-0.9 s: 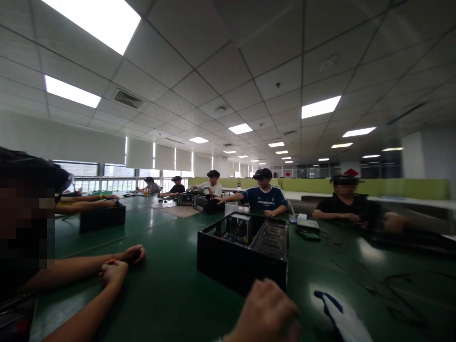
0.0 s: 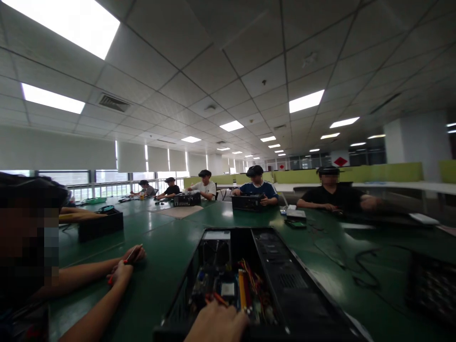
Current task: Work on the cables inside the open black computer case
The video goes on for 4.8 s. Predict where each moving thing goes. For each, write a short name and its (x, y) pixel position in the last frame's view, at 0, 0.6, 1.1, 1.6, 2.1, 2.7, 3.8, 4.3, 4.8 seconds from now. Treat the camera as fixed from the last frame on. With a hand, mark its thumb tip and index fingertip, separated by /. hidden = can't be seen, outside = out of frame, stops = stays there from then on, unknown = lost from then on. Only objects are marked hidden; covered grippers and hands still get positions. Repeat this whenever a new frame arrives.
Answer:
open black computer case: (253, 290) outside stops
left hand: (257, 341)/(244, 321) outside outside outside outside outside outside unknown

